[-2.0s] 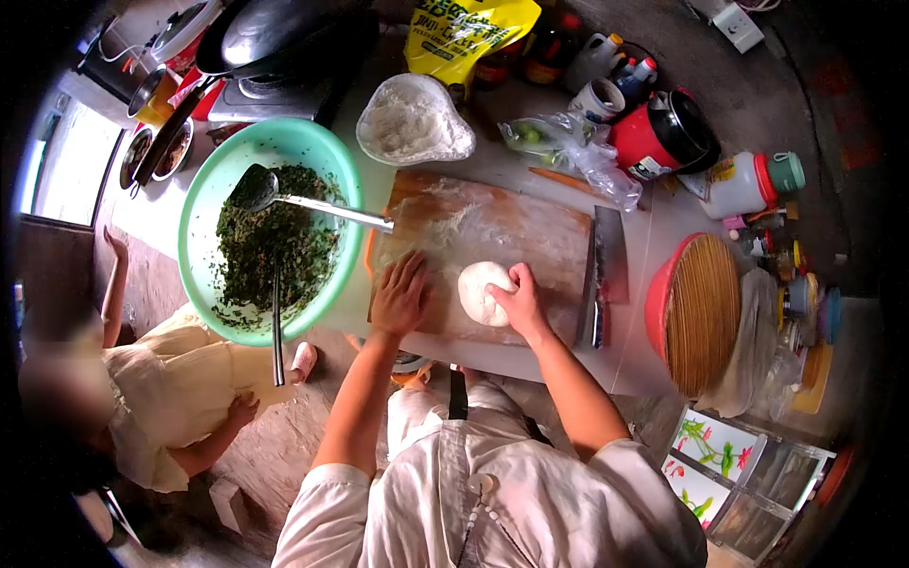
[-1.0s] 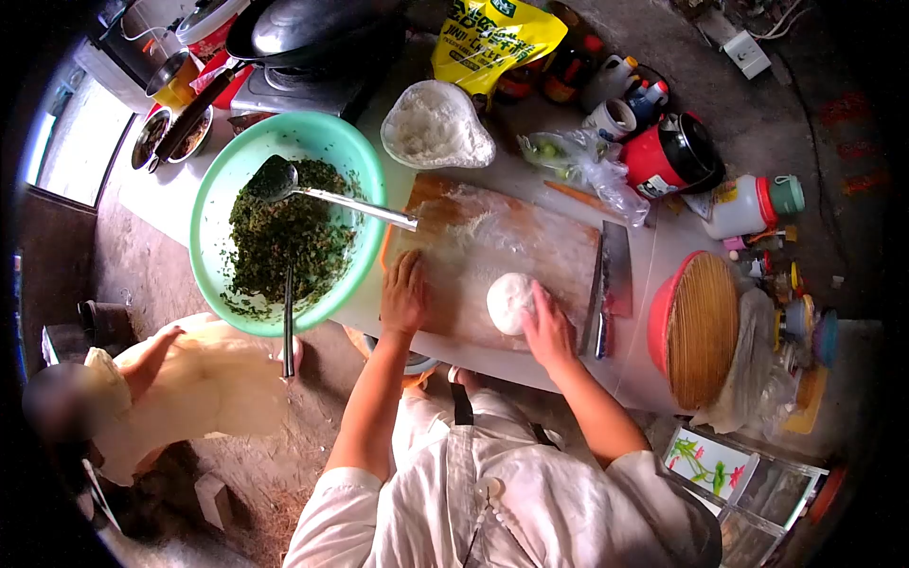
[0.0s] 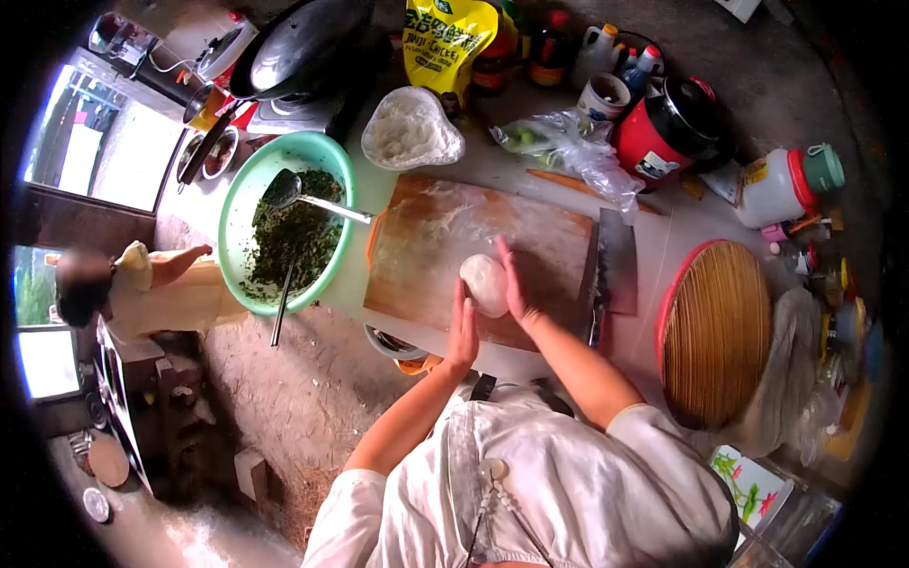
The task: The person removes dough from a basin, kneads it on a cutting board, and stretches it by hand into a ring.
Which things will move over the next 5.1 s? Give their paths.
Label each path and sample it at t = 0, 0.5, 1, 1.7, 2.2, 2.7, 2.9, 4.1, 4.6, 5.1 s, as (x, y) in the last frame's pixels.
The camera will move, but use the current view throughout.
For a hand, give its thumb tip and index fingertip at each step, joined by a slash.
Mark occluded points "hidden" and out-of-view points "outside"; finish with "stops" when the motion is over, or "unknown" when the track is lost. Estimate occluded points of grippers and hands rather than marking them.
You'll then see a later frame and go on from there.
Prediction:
white dough: (484, 284) (492, 283) (492, 284) (493, 283) (471, 223) (471, 246) (474, 296) (485, 295) (489, 299) (479, 294)
left hand: (471, 302)/(460, 278) (448, 272)/(448, 256) (460, 295)/(465, 277) (472, 286)/(475, 271) (408, 269)/(413, 262) (378, 285)/(391, 281) (386, 286)/(393, 286) (471, 294)/(463, 266) (487, 320)/(481, 279) (465, 319)/(461, 270)
right hand: (508, 258)/(500, 239) (510, 292)/(515, 263) (509, 269)/(508, 246) (487, 305)/(504, 260) (460, 246)/(463, 206) (462, 267)/(461, 238) (482, 312)/(471, 282) (507, 300)/(509, 280) (501, 319)/(503, 282) (486, 318)/(507, 261)

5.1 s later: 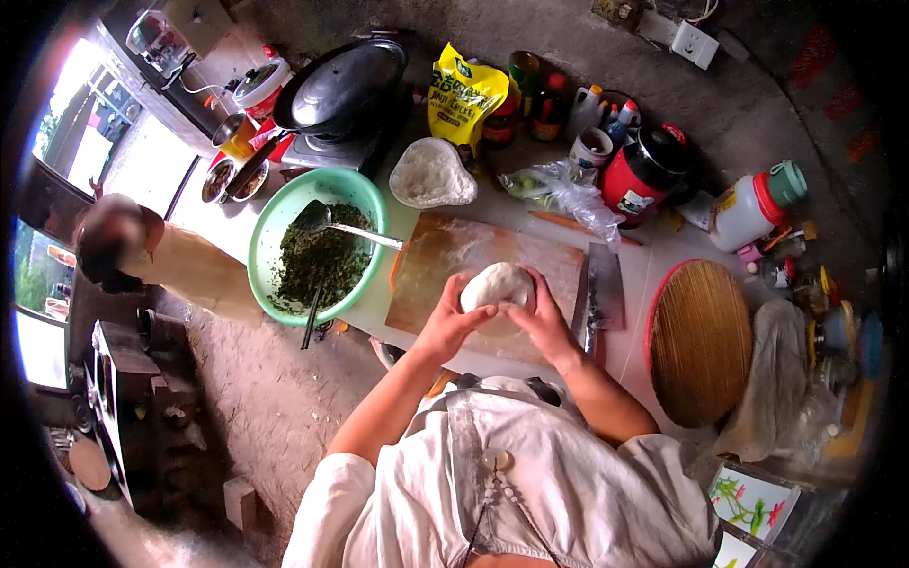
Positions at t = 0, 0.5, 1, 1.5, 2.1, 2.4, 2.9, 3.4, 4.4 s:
white dough: (498, 291) (497, 318) (481, 309) (472, 330) (473, 327) (465, 331) (435, 303) (416, 272) (493, 274)
left hand: (489, 308)/(484, 275) (481, 329)/(490, 294) (477, 329)/(476, 296) (467, 354)/(474, 305) (458, 347)/(465, 315) (465, 339)/(474, 312) (427, 294)/(438, 286) (414, 273)/(418, 264) (481, 287)/(476, 262)
right hand: (504, 308)/(518, 268) (513, 314)/(518, 252) (495, 323)/(497, 291) (478, 353)/(477, 277) (495, 318)/(497, 274) (473, 336)/(470, 270) (456, 208)/(457, 211) (435, 194)/(439, 190) (500, 265)/(504, 251)

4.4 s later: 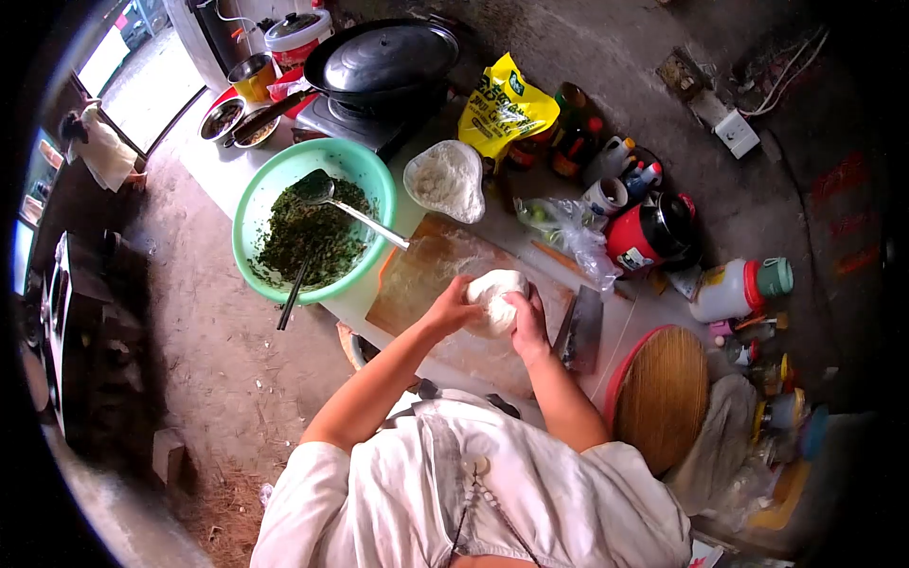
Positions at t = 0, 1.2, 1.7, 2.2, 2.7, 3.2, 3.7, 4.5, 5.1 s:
white dough: (496, 300) (510, 304) (513, 296) (541, 290) (524, 299) (530, 316) (513, 290) (497, 299) (494, 272)
left hand: (481, 310)/(480, 282) (504, 306)/(512, 283) (484, 286)/(489, 263) (508, 301)/(511, 275) (513, 296)/(532, 262) (522, 303)/(535, 278) (516, 288)/(520, 299) (488, 276)/(505, 270) (513, 276)/(521, 256)
right hand: (506, 293)/(511, 279) (518, 306)/(517, 299) (535, 306)/(523, 292) (573, 290)/(555, 286) (532, 316)/(514, 305) (529, 339)/(512, 328) (506, 338)/(502, 322) (495, 339)/(495, 323) (550, 277)/(511, 259)

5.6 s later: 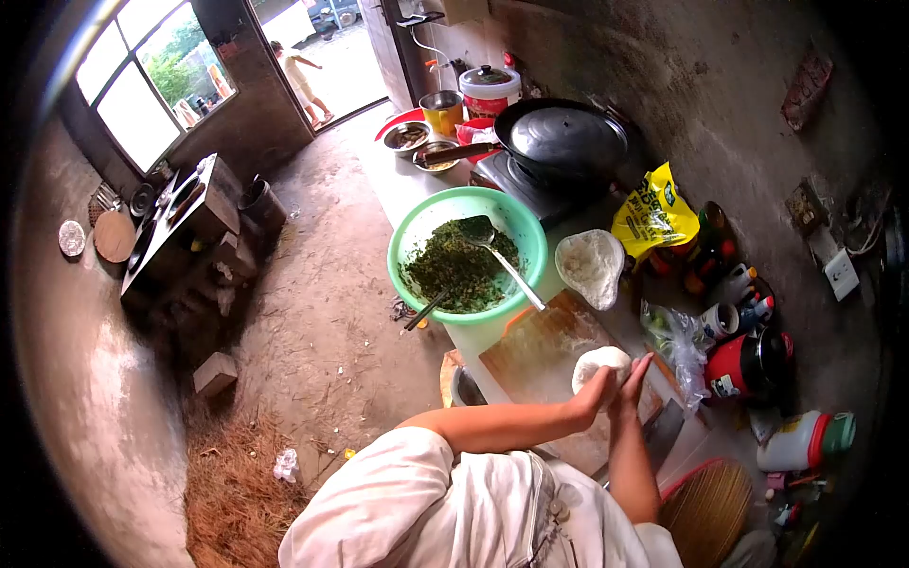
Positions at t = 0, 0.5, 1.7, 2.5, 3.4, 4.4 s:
white dough: (599, 369) (588, 362) (603, 369) (595, 345) (595, 336) (610, 360)
left hand: (606, 369)/(619, 368) (612, 356)/(624, 354) (597, 314)/(623, 339) (591, 328)/(621, 336) (604, 327)/(628, 334) (601, 324)/(630, 330)
right hand: (649, 358)/(619, 353) (633, 360)/(619, 359) (594, 385)/(589, 388) (611, 352)/(621, 340) (610, 347)/(615, 342) (623, 340)/(642, 324)

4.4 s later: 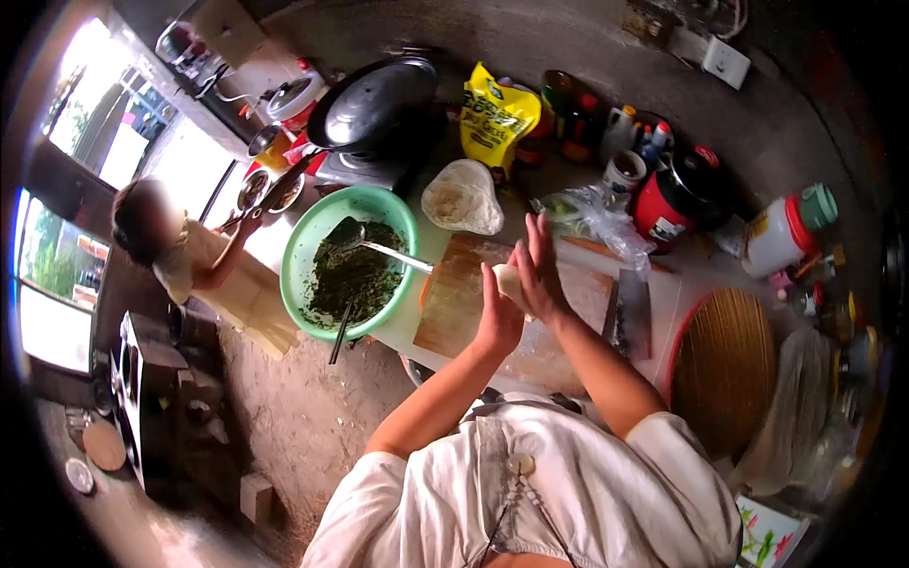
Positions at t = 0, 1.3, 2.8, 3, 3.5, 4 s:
white dough: (508, 284) (494, 294) (505, 297) (492, 295) (482, 293) (507, 303)
left hand: (473, 258)/(514, 242) (492, 257)/(493, 280) (517, 273)/(523, 249) (506, 281)/(517, 258) (510, 249)/(513, 245) (491, 244)/(494, 274)
right hand: (506, 259)/(522, 230) (504, 348)/(514, 344) (549, 257)/(536, 233) (528, 268)/(524, 243) (519, 286)/(509, 279) (505, 346)/(519, 342)

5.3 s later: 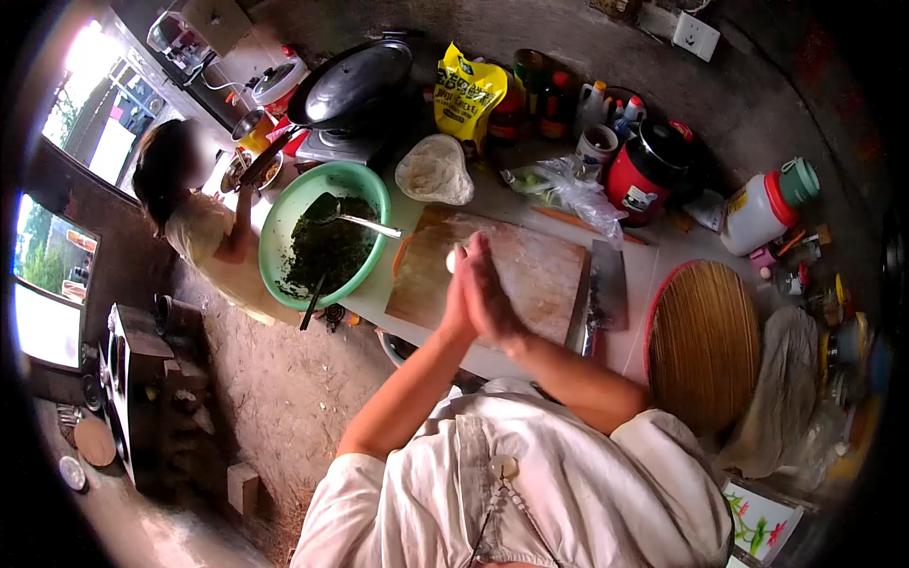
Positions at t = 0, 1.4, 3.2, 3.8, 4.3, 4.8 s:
left hand: (459, 262)/(475, 239) (452, 257)/(461, 223) (443, 245)/(488, 235) (420, 202)/(435, 206) (396, 205)/(420, 208) (422, 226)/(461, 204)
right hand: (468, 258)/(480, 226) (468, 233)/(489, 208) (486, 223)/(500, 210) (450, 284)/(457, 281) (474, 295)/(480, 290) (454, 259)/(470, 221)

